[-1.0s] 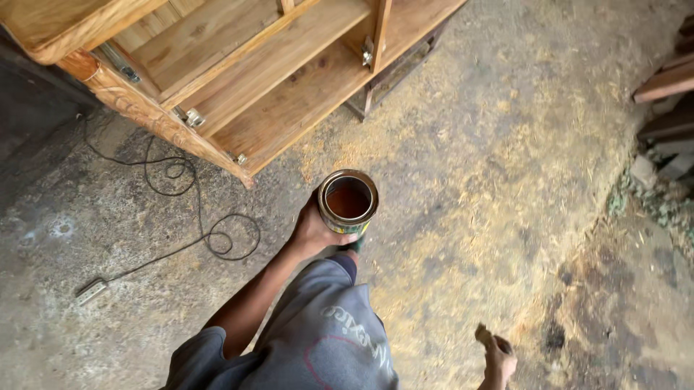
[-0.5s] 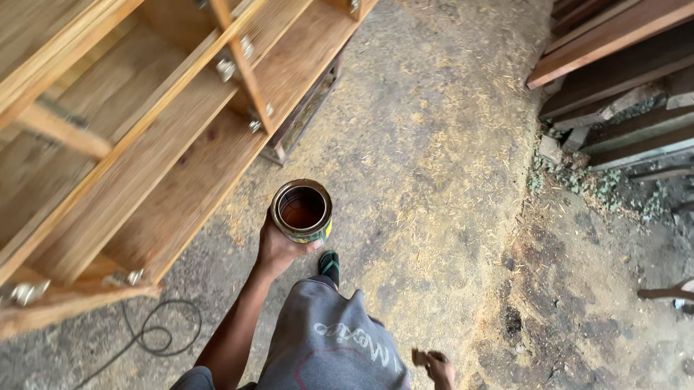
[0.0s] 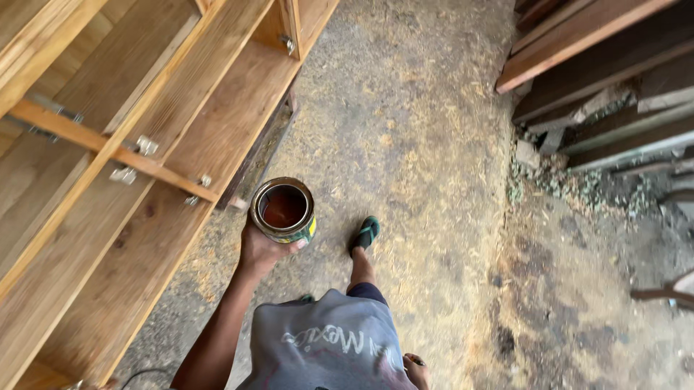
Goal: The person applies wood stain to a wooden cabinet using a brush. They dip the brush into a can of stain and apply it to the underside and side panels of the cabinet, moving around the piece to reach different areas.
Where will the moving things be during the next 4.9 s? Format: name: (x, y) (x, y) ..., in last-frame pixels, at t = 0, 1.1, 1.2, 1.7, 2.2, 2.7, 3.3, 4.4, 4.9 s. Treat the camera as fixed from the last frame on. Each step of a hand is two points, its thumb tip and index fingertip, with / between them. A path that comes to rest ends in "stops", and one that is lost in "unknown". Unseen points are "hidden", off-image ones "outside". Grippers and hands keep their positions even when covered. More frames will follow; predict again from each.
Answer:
open can of wood stain: (284, 211) (383, 2) outside outside outside outside outside outside outside
paintbrush with yellow and black handle: (412, 360) (483, 192) (485, 176) (494, 102) outside outside outside outside outside
left hand: (304, 241)/(279, 198) (403, 24)/outside outside outside outside outside outside outside outside
right hand: (395, 341)/(395, 341) (473, 174)/(474, 178) (475, 161)/(476, 166) (488, 92)/(488, 98) outside outside outside outside outside

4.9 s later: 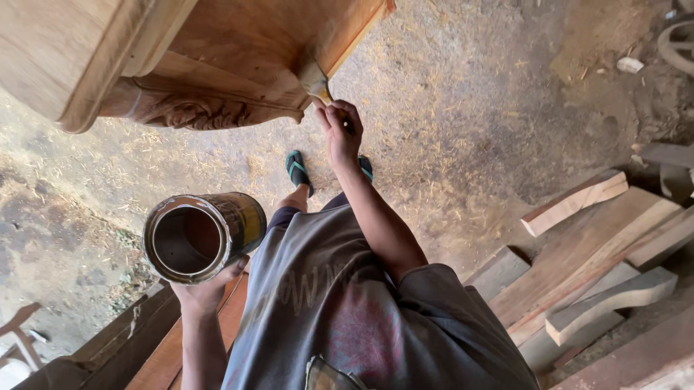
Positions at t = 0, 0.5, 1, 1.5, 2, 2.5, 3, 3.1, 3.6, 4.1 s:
open can of wood stain: (202, 236) (213, 231) (221, 231) (216, 230) (212, 235) (202, 242) (219, 226) (222, 225) (221, 216) (216, 216)
paintbrush with yellow and black handle: (326, 97) (344, 75) (371, 50) (397, 9) outside outside (400, 12) (384, 26) outside outside
left hand: (244, 259)/(204, 224) (255, 259)/(215, 225) (262, 255)/(219, 217) (260, 251)/(217, 215) (258, 255)/(212, 220) (246, 258)/(204, 228) (260, 251)/(221, 213) (262, 250)/(225, 211) (264, 243)/(228, 209) (260, 240)/(218, 204)
right hand: (329, 113)/(331, 108) (352, 95)/(354, 89) (377, 60)/(379, 54) (401, 27)/(403, 18) (409, 12)/(416, 8) outside/(440, 1) (407, 31)/(411, 27) (393, 40)/(396, 33) outside outside

